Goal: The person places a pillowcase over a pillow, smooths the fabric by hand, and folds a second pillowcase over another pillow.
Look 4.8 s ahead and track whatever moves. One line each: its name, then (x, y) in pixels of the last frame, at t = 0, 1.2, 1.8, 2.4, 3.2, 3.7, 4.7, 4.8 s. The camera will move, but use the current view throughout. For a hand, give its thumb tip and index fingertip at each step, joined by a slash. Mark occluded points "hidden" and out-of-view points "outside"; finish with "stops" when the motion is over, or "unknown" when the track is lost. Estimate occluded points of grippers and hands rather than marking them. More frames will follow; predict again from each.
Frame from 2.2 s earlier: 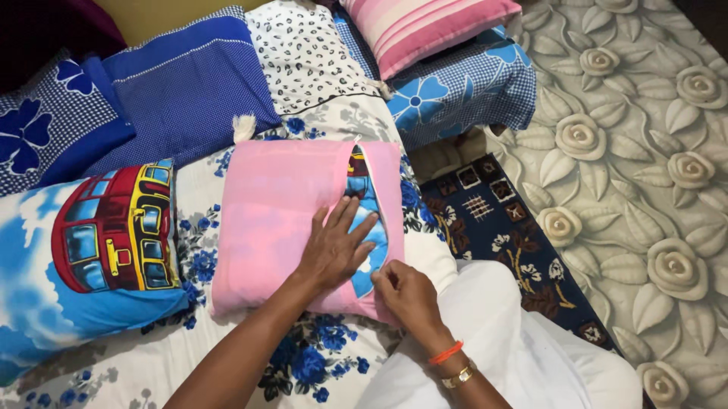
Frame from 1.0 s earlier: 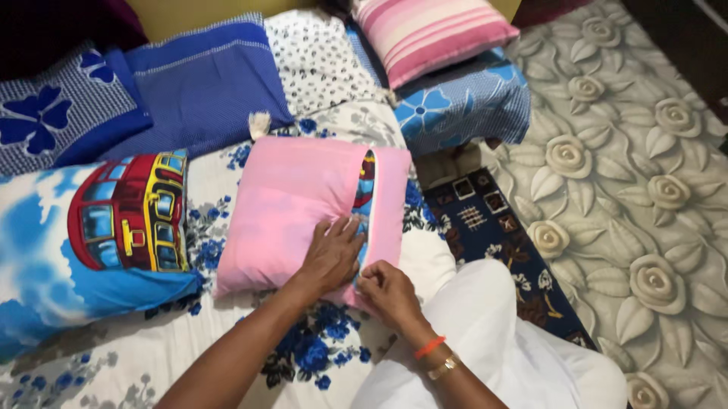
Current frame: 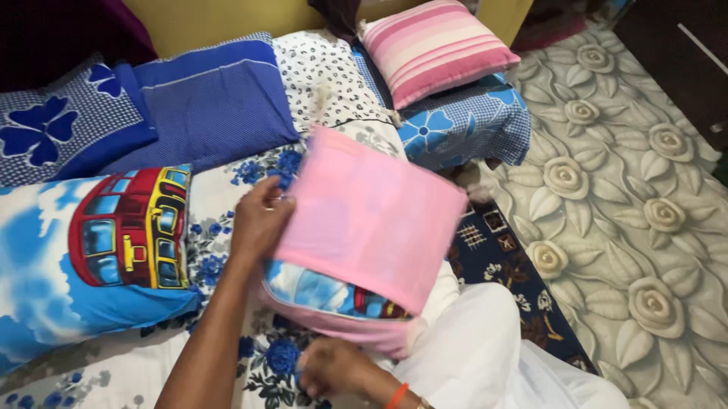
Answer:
pillow in pink zippered cover with striped front: (364, 236) (359, 244) (358, 226) (347, 234) (360, 240) (369, 227) (374, 231) (374, 255)
left hand: (289, 202)/(274, 179) (361, 225)/(356, 211) (388, 207)/(386, 190) (394, 238)/(394, 214) (339, 274)/(312, 239) (351, 238)/(337, 212) (291, 225)/(283, 202) (291, 230)/(284, 206)
right hand: (305, 355)/(306, 363) (334, 254)/(334, 252) (331, 246)/(330, 242) (339, 283)/(338, 277) (341, 277)/(341, 270) (336, 271)/(337, 268) (395, 311)/(419, 289) (381, 336)/(409, 328)

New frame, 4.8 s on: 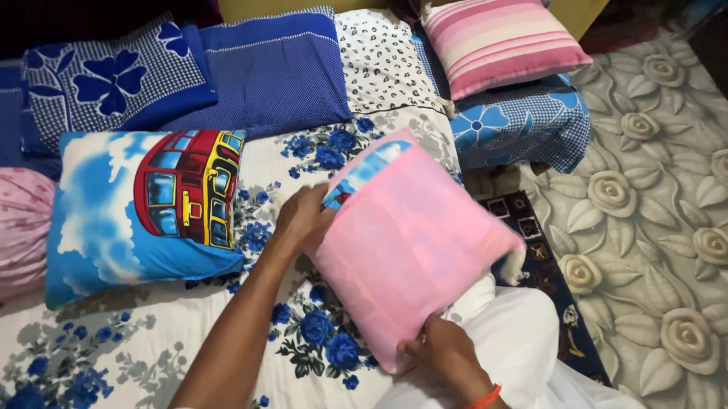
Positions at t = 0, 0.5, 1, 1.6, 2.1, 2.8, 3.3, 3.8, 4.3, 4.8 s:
pillow in pink zippered cover with striped front: (409, 244) (394, 245) (332, 241) (316, 232) (317, 237) (311, 225) (312, 235) (322, 249) (382, 256) (413, 253)
left hand: (333, 207)/(329, 183) (319, 228)/(320, 232) (358, 171)/(359, 139) (382, 220)/(379, 205) (382, 215)/(378, 191) (364, 286)/(367, 267) (372, 297)/(373, 253) (311, 270)/(271, 252) (359, 295)/(337, 266) (378, 298)/(376, 303)
right hand: (404, 325)/(432, 322) (453, 222)/(492, 186) (368, 327)/(377, 293) (396, 208)/(401, 213) (394, 234)/(393, 227) (358, 273)/(364, 274) (406, 256)/(406, 249) (419, 250)/(416, 249) (465, 258)/(514, 226) (483, 229)/(523, 194)

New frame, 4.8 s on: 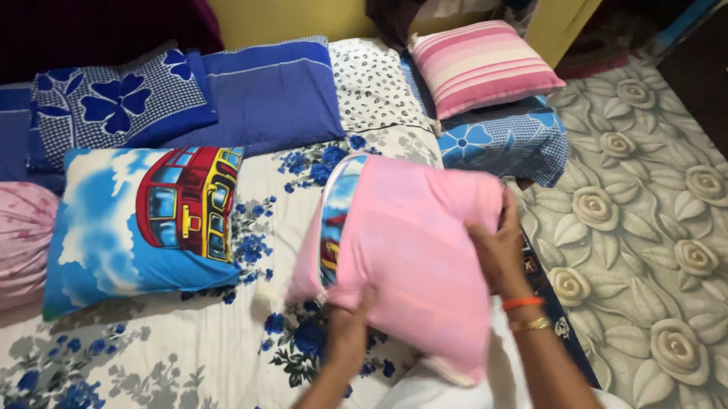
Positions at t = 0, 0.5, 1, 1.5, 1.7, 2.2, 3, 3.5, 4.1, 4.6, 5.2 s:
pillow in pink zippered cover with striped front: (404, 256) (415, 255) (419, 256) (413, 250) (415, 251) (409, 250) (405, 252) (416, 259) (420, 260) (423, 258) (427, 253)
left hand: (372, 301)/(371, 306) (337, 227)/(308, 218) (349, 218)/(352, 219) (358, 231)/(365, 224) (360, 240)/(363, 230) (361, 251)/(372, 242) (361, 269)/(364, 268) (366, 257)/(367, 257) (346, 213)/(343, 206) (370, 210)/(376, 212) (361, 220)/(355, 212)
right hand: (468, 228)/(502, 193) (354, 244)/(363, 203) (374, 254)/(376, 227) (371, 289)/(367, 269) (372, 295)/(386, 279) (360, 292)/(362, 294) (338, 326)/(341, 328) (364, 246)/(381, 251) (370, 240)/(365, 205) (373, 235)/(378, 213) (349, 201)/(354, 208)

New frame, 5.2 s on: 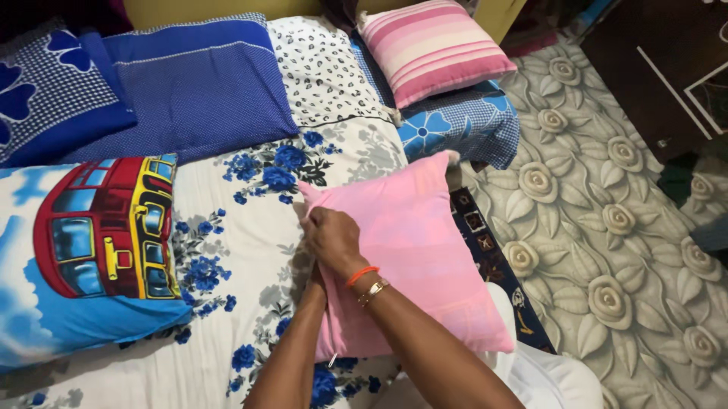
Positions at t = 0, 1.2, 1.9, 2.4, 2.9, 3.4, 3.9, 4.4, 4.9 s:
pillow in pink zippered cover with striped front: (400, 264) (394, 264) (386, 270) (385, 269) (386, 260) (394, 268) (402, 275) (398, 273) (396, 277)
left hand: (325, 231)/(316, 220) (339, 252)/(338, 257) (320, 341)/(334, 331) (339, 383)/(334, 351) (335, 372)/(333, 354) (334, 365)/(333, 351) (336, 365)/(340, 360) (319, 297)/(323, 297) (321, 245)/(324, 242)
right hand: (313, 217)/(319, 224) (350, 353)/(335, 334) (349, 356)/(349, 354) (356, 362)/(342, 346) (343, 369)/(347, 369) (338, 367)/(346, 364) (344, 379)/(352, 374) (347, 379)/(356, 376) (322, 369)/(341, 368)

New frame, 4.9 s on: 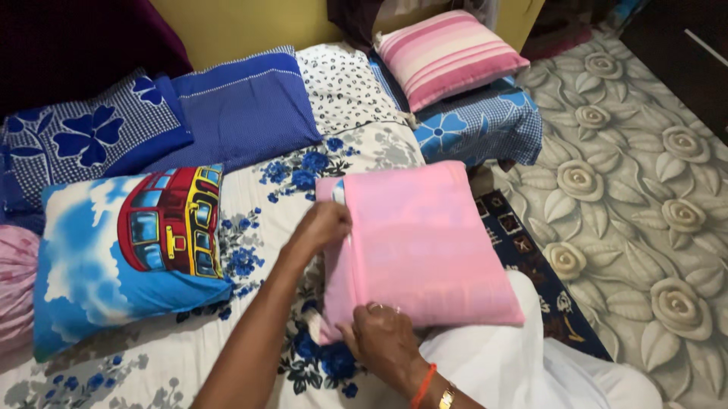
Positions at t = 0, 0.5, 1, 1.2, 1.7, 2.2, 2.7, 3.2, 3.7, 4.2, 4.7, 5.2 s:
pillow in pink zippered cover with striped front: (412, 250) (412, 249) (414, 248) (414, 249) (413, 251) (409, 252) (395, 246) (356, 231) (346, 227) (355, 219) (353, 226) (372, 150)
left hand: (345, 225)/(348, 223) (345, 227)/(343, 224) (334, 182)/(337, 184) (335, 175)/(338, 175) (347, 192)/(347, 189) (338, 183)/(328, 182) (340, 216)/(335, 207) (302, 196)/(302, 173) (357, 226)/(343, 197) (356, 205)/(343, 181) (302, 244)/(276, 236) (346, 243)/(336, 189)
right hand: (345, 326)/(362, 326) (357, 273)/(364, 277) (356, 278)/(363, 284) (356, 280)/(363, 286) (355, 276)/(364, 285) (375, 262)/(387, 268) (442, 236)/(471, 209) (391, 204)/(406, 172) (367, 228)/(373, 202) (363, 210)/(371, 186) (374, 281)/(395, 243) (422, 271)/(422, 252)

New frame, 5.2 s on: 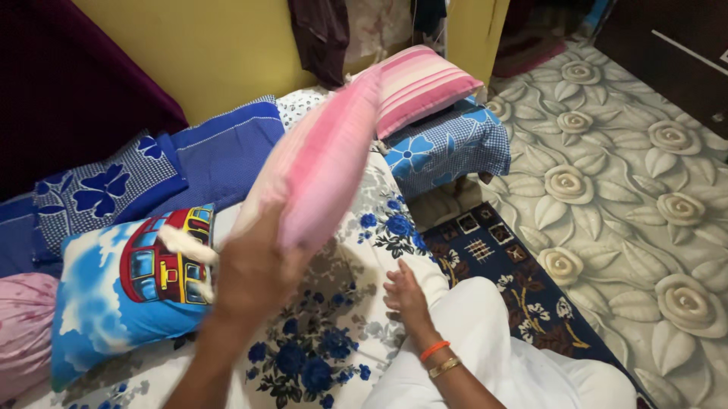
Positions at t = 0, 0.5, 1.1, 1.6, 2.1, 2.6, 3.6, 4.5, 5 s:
pillow in pink zippered cover with striped front: (313, 170) (327, 260) (319, 251) (314, 243) (312, 239) (316, 227) (318, 235) (316, 234) (317, 229)
left hand: (298, 251)/(286, 206) (290, 270)/(276, 251) (260, 234)/(229, 231) (312, 222)/(296, 202) (329, 241)/(312, 218) (332, 220)/(316, 195) (330, 234)/(319, 212) (330, 237)/(318, 215) (329, 209)/(310, 185)
right hand: (392, 277)/(395, 261) (393, 265)/(408, 261) (352, 288)/(356, 291) (353, 245)/(370, 223) (346, 241)/(355, 212) (334, 219)/(335, 195) (342, 223)/(338, 218) (338, 235)/(342, 207) (330, 213)/(339, 185)

